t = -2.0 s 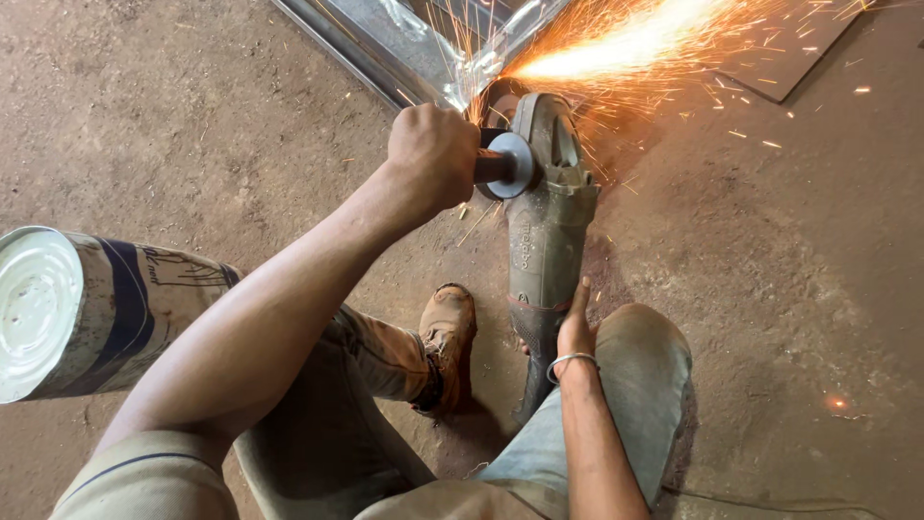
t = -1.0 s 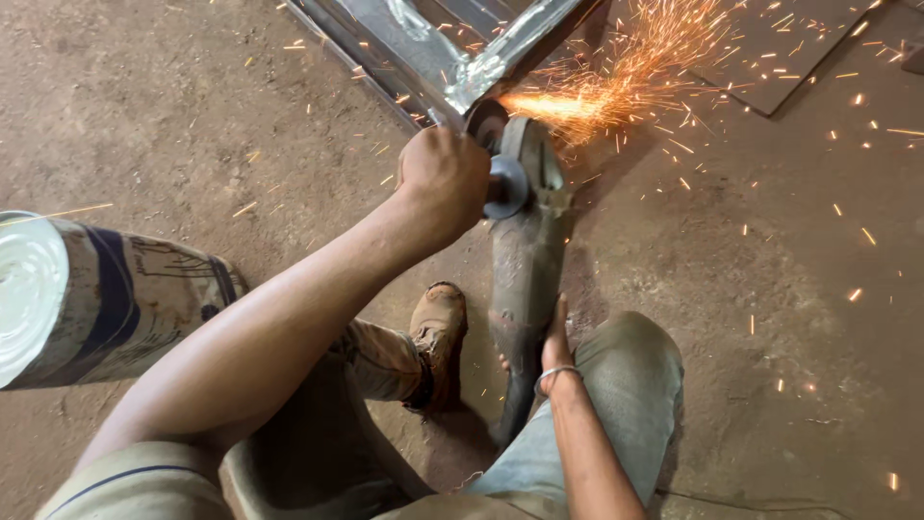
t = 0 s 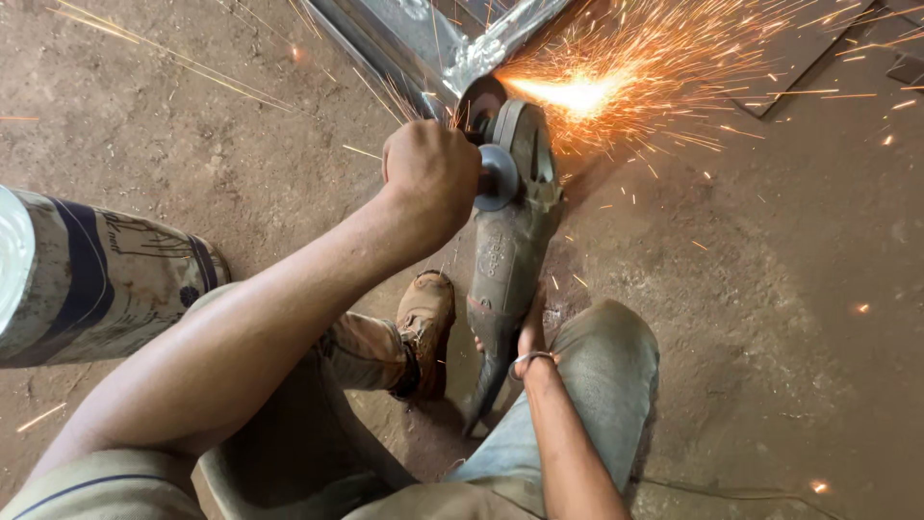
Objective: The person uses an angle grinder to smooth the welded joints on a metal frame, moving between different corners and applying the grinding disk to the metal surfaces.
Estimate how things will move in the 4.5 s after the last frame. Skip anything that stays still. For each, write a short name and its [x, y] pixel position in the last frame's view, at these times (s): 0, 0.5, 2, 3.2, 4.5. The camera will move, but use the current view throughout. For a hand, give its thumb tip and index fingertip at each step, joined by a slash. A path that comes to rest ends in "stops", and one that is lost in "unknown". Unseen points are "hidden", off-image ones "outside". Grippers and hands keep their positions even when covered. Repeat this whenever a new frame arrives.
large grey-green angle grinder: [511, 231] [513, 228] [522, 236] [534, 226] [523, 242]
left hand: [452, 195]/[435, 188] [453, 186]/[420, 181] [444, 184]/[425, 168] [441, 164]/[426, 159] [452, 202]/[431, 194]
right hand: [546, 286]/[483, 307] [549, 279]/[487, 297] [557, 285]/[497, 302] [565, 280]/[514, 287] [553, 295]/[503, 293]

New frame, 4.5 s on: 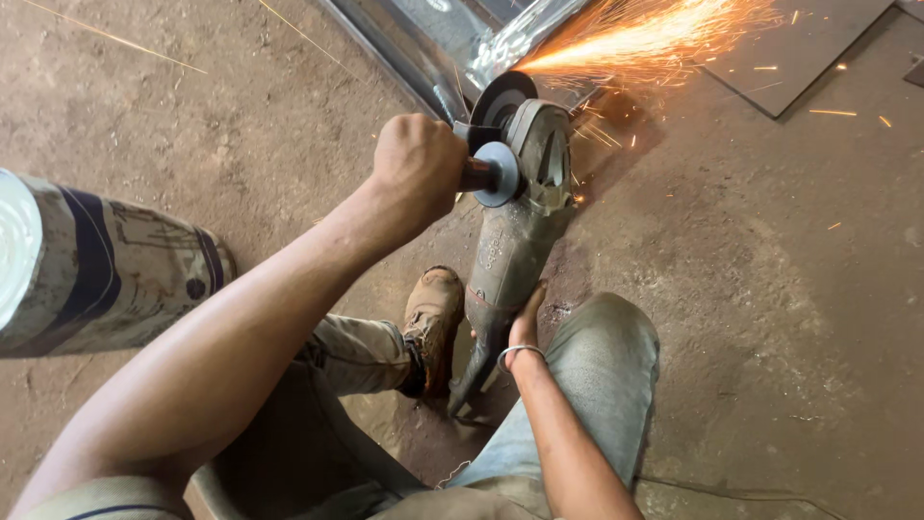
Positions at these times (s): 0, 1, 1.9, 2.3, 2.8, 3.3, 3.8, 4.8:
large grey-green angle grinder: [520, 228] [514, 231] [513, 234] [514, 232] [514, 225] [516, 219] [519, 221] [549, 191]
left hand: [450, 185]/[429, 176] [448, 193]/[430, 187] [446, 189]/[432, 178] [446, 181]/[436, 174] [439, 174]/[424, 169] [452, 180]/[428, 172] [448, 173]/[433, 161] [484, 165]/[455, 150]
right hand: [548, 282]/[497, 279] [541, 282]/[494, 281] [543, 281]/[496, 280] [544, 279]/[490, 280] [548, 277]/[501, 278] [548, 271]/[495, 276] [551, 273]/[500, 273] [589, 245]/[541, 246]

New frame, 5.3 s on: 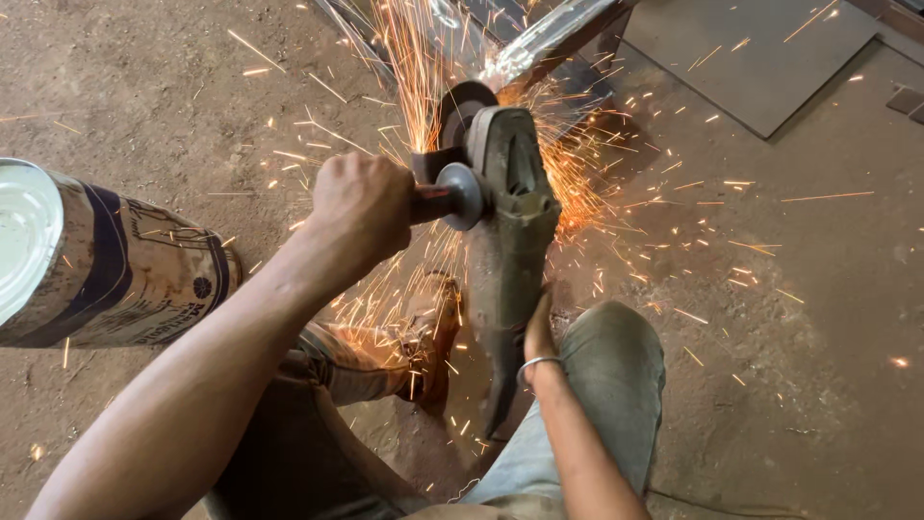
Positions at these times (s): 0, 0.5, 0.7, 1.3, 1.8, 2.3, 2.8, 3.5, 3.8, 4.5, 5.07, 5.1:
large grey-green angle grinder: [510, 246] [495, 268] [513, 272] [534, 279] [533, 269] stops
left hand: [397, 211]/[386, 210] [421, 208]/[391, 189] [423, 200]/[422, 175] [425, 184]/[439, 162] [420, 172]/[433, 149] [430, 176]/[440, 159] [432, 182]/[430, 177] [432, 183]/[430, 177] [421, 187]/[419, 183] [429, 187]/[420, 185] [420, 197]/[417, 190] [417, 200]/[415, 192]
right hand: [552, 289]/[525, 291] [546, 318]/[505, 331] [557, 332]/[513, 355] [556, 347]/[512, 372] [560, 334]/[514, 362] [565, 330]/[519, 358] [567, 328]/[520, 359] [567, 326]/[525, 360] [570, 322]/[529, 354] stops

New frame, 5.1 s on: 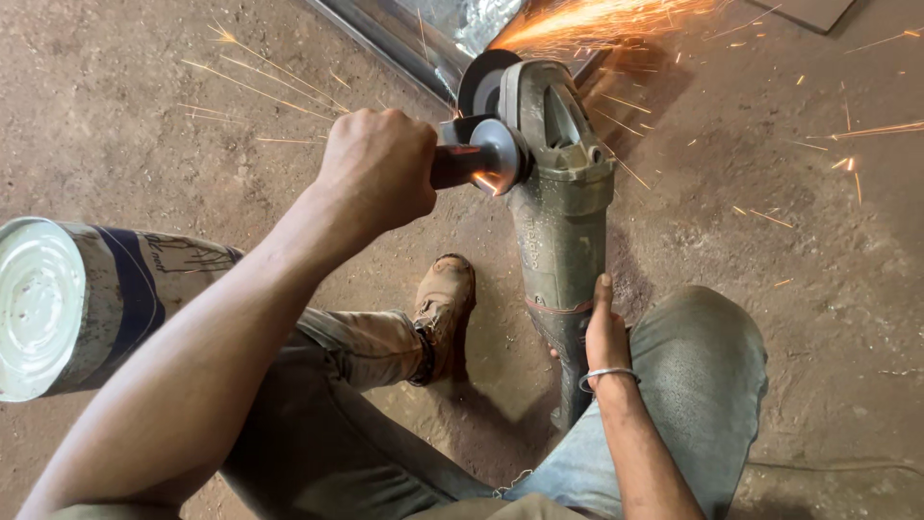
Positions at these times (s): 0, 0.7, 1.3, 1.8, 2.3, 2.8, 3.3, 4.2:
left hand: [417, 173]/[414, 165] [434, 166]/[427, 164] [426, 167]/[412, 169] [437, 162]/[430, 163] [450, 166]/[434, 161] [466, 171]/[449, 163] [459, 170]/[444, 166] [477, 170]/[462, 165]
right hand: [609, 275]/[566, 314] [614, 273]/[572, 304] [614, 270]/[582, 308] [613, 276]/[561, 303] [615, 271]/[558, 300] [610, 270]/[544, 299] [598, 271]/[541, 281] [599, 265]/[552, 264]

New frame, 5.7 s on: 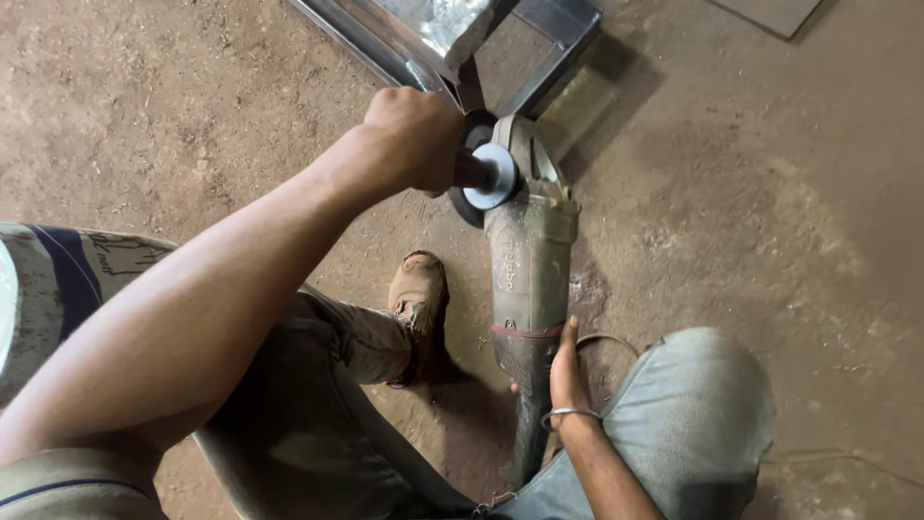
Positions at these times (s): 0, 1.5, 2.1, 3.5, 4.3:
large grey-green angle grinder: [528, 260] [543, 243] [537, 248] [530, 245] [520, 242]
left hand: [454, 186]/[427, 160] [425, 170]/[419, 159] [415, 180]/[407, 176] [428, 176]/[417, 174] [447, 191]/[440, 192]
right hand: [577, 321]/[529, 340] [578, 297]/[547, 340] [571, 295]/[552, 341] [565, 292]/[527, 320] [553, 288]/[517, 301]

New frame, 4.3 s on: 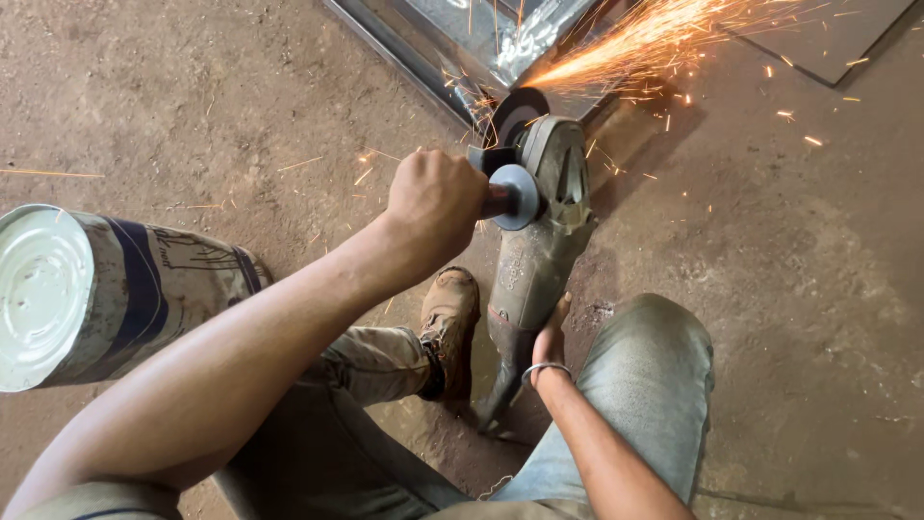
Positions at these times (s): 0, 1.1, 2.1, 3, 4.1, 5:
large grey-green angle grinder: [539, 253] [533, 245] [532, 242] [531, 295] [549, 319] [538, 313]
left hand: [463, 208]/[455, 208] [460, 206]/[440, 205] [465, 199]/[444, 193] [461, 227]/[450, 199] [451, 220]/[458, 195] [453, 212]/[456, 185]
right hand: [572, 297]/[536, 304] [568, 288]/[537, 288] [567, 281]/[545, 276] [598, 341]/[531, 353] [581, 378]/[528, 396] [572, 373]/[521, 387]

